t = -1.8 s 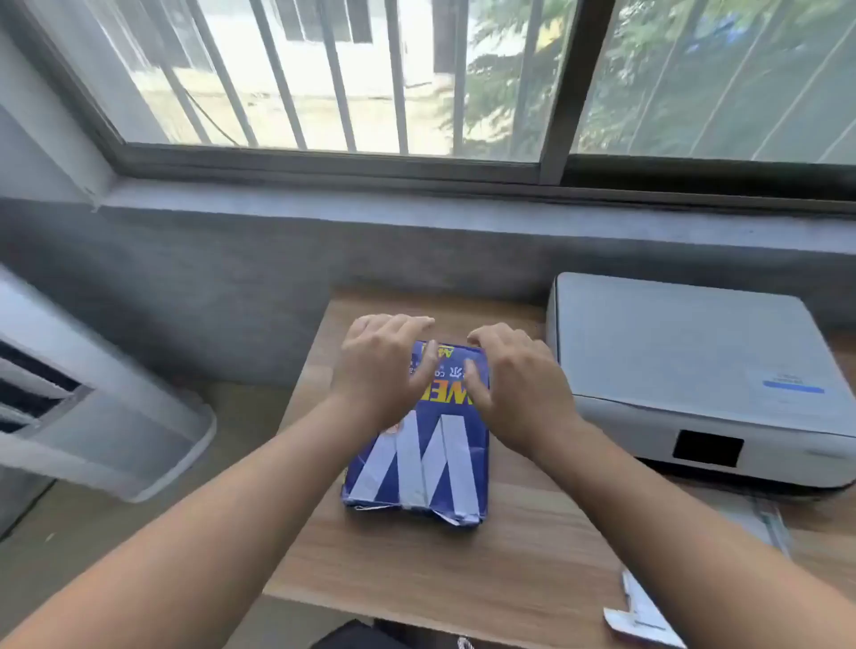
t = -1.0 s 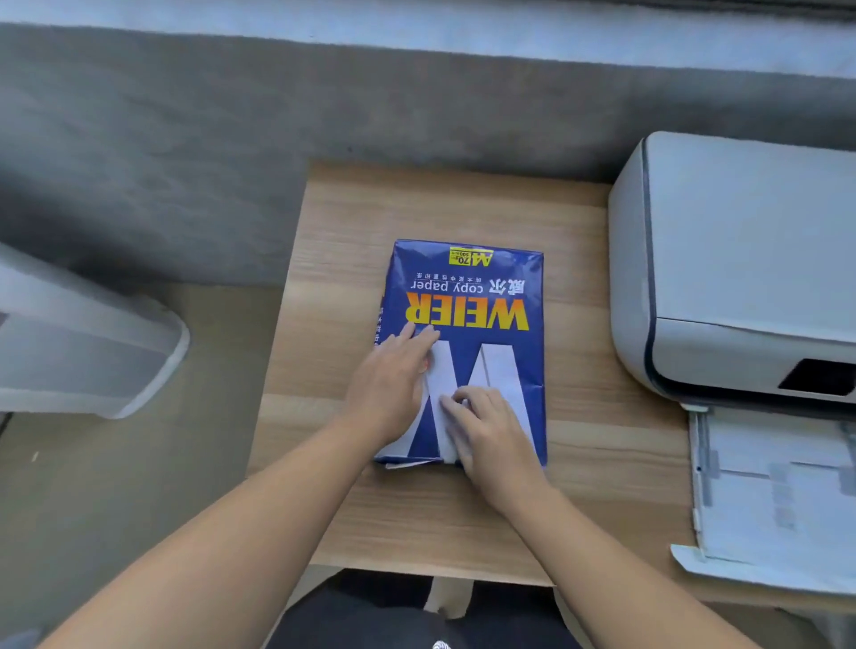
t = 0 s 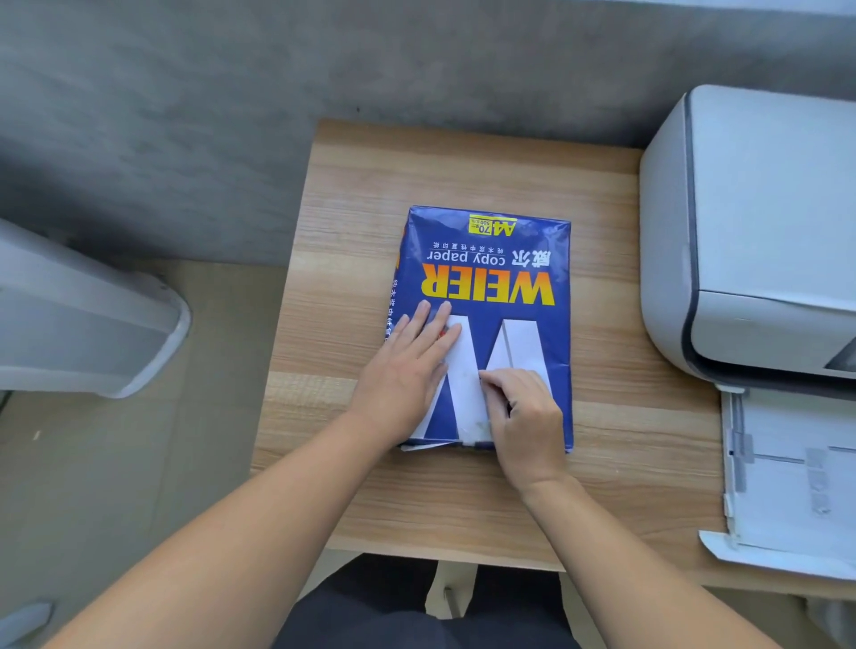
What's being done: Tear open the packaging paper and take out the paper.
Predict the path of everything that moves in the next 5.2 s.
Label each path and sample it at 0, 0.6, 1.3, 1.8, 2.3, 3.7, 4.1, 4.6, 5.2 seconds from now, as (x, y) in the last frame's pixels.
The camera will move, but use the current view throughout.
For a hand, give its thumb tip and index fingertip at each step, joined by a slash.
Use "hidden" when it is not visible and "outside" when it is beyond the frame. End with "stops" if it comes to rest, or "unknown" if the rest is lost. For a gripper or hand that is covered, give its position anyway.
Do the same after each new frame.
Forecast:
right hand: (489, 386)/(485, 377) (488, 386)/(486, 383) (488, 390)/(487, 389) (492, 382)/(492, 384) (496, 384)/(495, 390) (477, 367)/(475, 372) (479, 367)/(478, 375) (480, 386)/(478, 378) (498, 372)/(491, 380)

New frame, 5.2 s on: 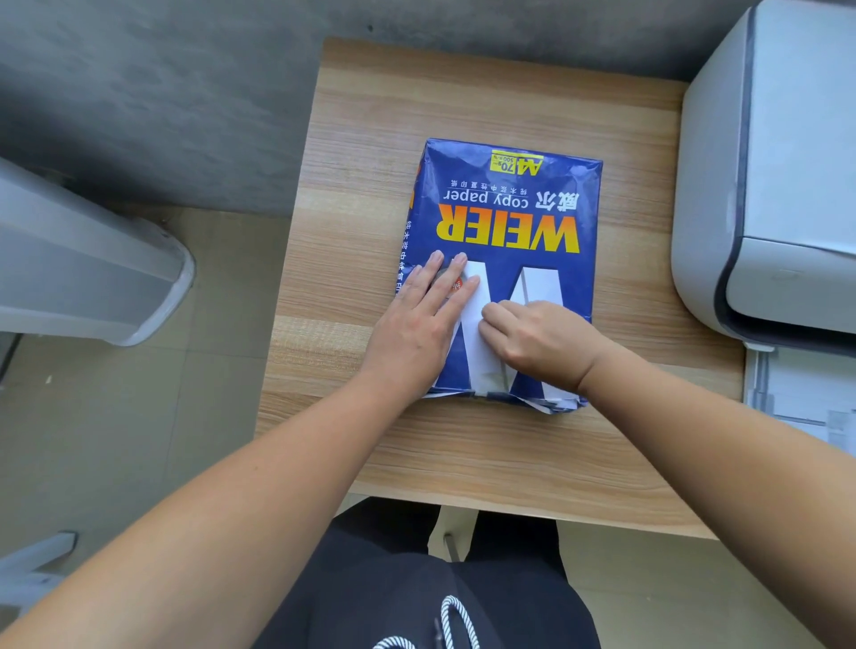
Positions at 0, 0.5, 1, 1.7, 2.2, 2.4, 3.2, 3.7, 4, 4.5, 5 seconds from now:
left hand: (445, 311)/(466, 272) (447, 313)/(467, 275) (447, 310)/(467, 273) (438, 311)/(466, 271) (436, 311)/(465, 273) (437, 312)/(465, 273) (471, 361)/(474, 305) (462, 392)/(468, 360) (466, 382)/(451, 375) (454, 373)/(457, 372) (509, 389)/(512, 371)
right hand: (515, 323)/(508, 331) (505, 347)/(506, 342) (523, 325)/(503, 325) (515, 365)/(517, 369) (513, 367)/(529, 370) (488, 372)/(499, 330) (511, 416)/(526, 425) (504, 449)/(513, 461) (496, 453)/(502, 460) (542, 416)/(569, 395) (537, 398)/(571, 397)

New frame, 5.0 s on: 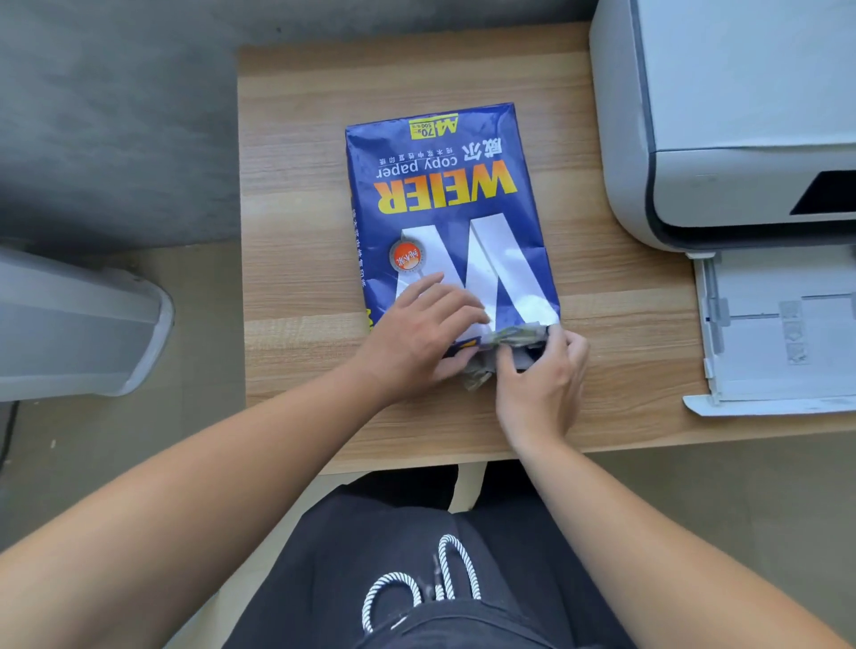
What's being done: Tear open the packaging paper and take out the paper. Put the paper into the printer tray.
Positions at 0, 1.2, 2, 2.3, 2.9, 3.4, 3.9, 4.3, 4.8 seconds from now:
blue copy paper package: (448, 227) (452, 230) (447, 227) (448, 235) (448, 241) (450, 243) (377, 263) stops
stack of white paper sheets: hidden hidden (502, 357) (498, 360) (488, 387) (507, 421) (545, 477) (633, 409) (471, 229)
left hand: (472, 341)/(472, 323) (474, 331)/(465, 328) (472, 339)/(463, 330) (460, 348)/(462, 328) (447, 349)/(458, 325) (448, 349)/(456, 318) (468, 424)/(477, 437) (532, 382)/(512, 338) (414, 219)/(381, 187)
right hand: (502, 345)/(533, 337) (538, 329)/(551, 325) (525, 331)/(522, 333) (539, 341)/(533, 337) (542, 364)/(533, 351) (541, 376)/(530, 376) (595, 457)/(575, 442) (726, 445)/(696, 413) (517, 214)/(557, 140)

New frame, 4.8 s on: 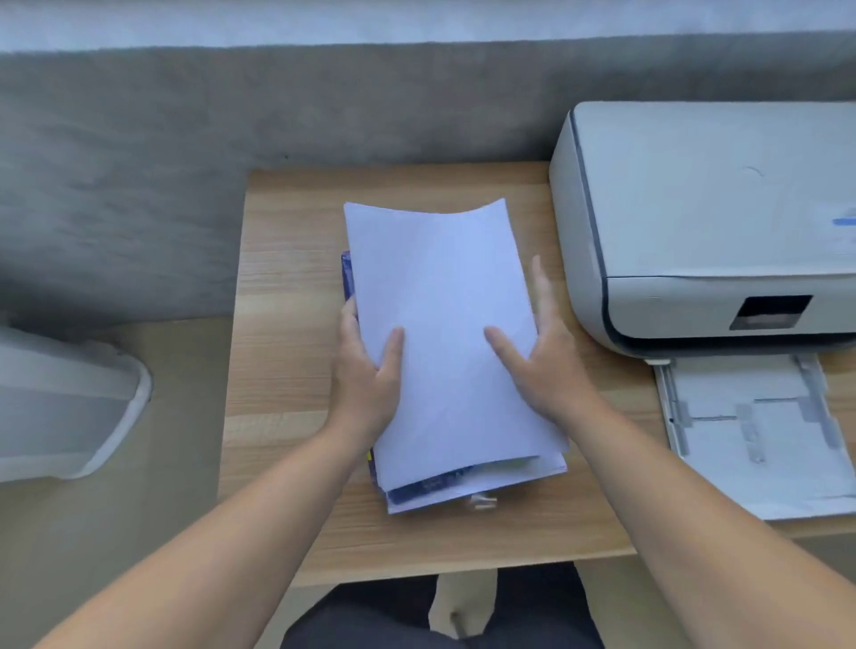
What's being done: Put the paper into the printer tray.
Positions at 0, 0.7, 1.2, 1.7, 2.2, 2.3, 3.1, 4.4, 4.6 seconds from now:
stack of white paper sheets: (449, 341) (635, 435) outside (837, 500) outside outside outside (813, 456) (804, 449)
left hand: (397, 332)/(369, 301) (559, 428)/(515, 395) (769, 488)/(732, 451) (767, 477)/(716, 442) (772, 484)/(753, 470) (766, 486)/(750, 502) (735, 462)/(752, 497) (735, 496)/(712, 478) (717, 479)/(714, 458)
right hand: (491, 330)/(524, 269) (682, 398)/(666, 359) outside outside/(832, 436) outside outside outside (844, 424)/(849, 397) (839, 417)/(841, 392)

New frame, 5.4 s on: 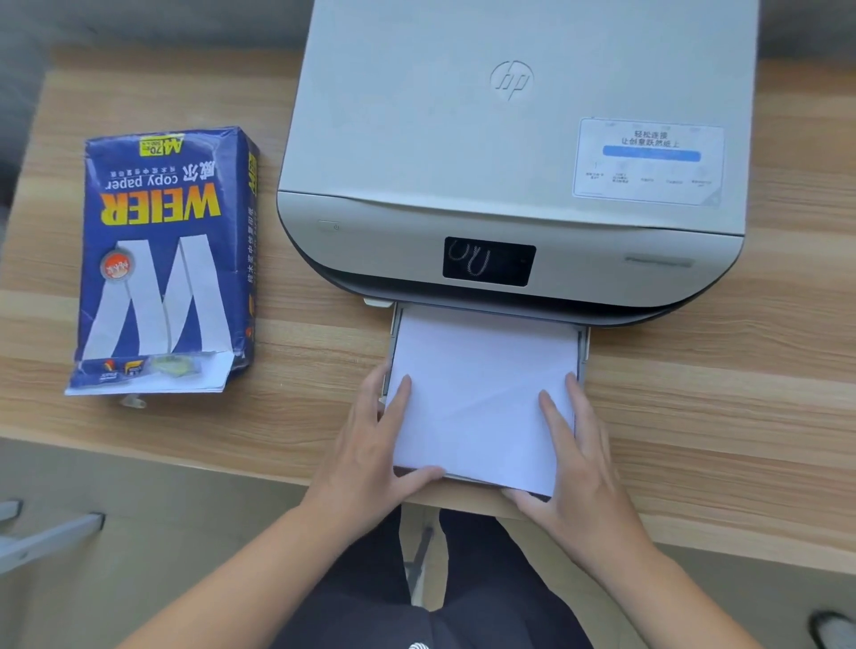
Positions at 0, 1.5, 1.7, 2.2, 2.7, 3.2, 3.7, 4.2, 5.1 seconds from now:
printer paper tray: (391, 375) (391, 375) (391, 375) (391, 375) (391, 375) (391, 375) (391, 375) (483, 396) (482, 392)
left hand: (439, 471)/(406, 378) (415, 384)/(388, 335) (415, 388)/(391, 339) (407, 383)/(393, 337) (406, 387)/(404, 343) (402, 386)/(394, 338) (391, 370)/(394, 338) (441, 484)/(402, 357) (416, 461)/(399, 355)
right hand: (504, 494)/(543, 395) (560, 394)/(583, 366) (559, 398)/(582, 365) (564, 395)/(578, 362) (586, 384)/(579, 371) (567, 389)/(578, 365) (582, 378)/(581, 363) (506, 455)/(575, 365) (527, 474)/(584, 358)

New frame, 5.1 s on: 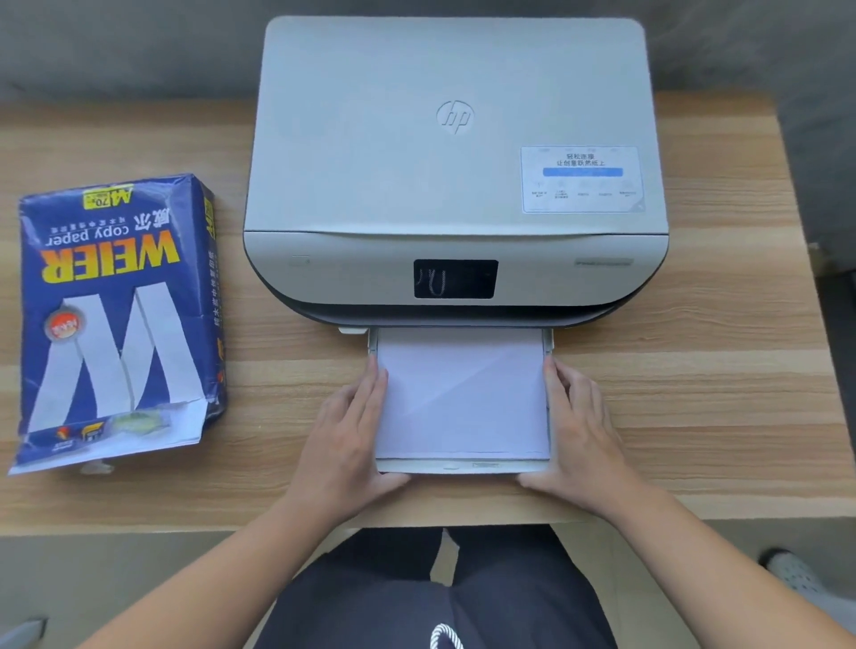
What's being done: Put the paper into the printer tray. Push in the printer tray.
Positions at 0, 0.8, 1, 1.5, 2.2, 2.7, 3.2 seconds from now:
stack of white paper sheets: (463, 393) (458, 371) (458, 353) hidden hidden hidden hidden
printer paper tray: (463, 404) (458, 381) (457, 363) (451, 337) (449, 333) (449, 334) hidden
left hand: (406, 483)/(376, 380) (401, 432)/(362, 347) (392, 392)/(328, 339) (390, 341)/(304, 326) (388, 334)/(304, 325) (377, 340)/(308, 330) (377, 369)/(390, 398)
right hand: (515, 478)/(551, 360) (512, 432)/(550, 339) (510, 396)/(564, 338) (513, 340)/(613, 293) (516, 331)/(613, 294) (525, 340)/(604, 299) (616, 345)/(597, 346)

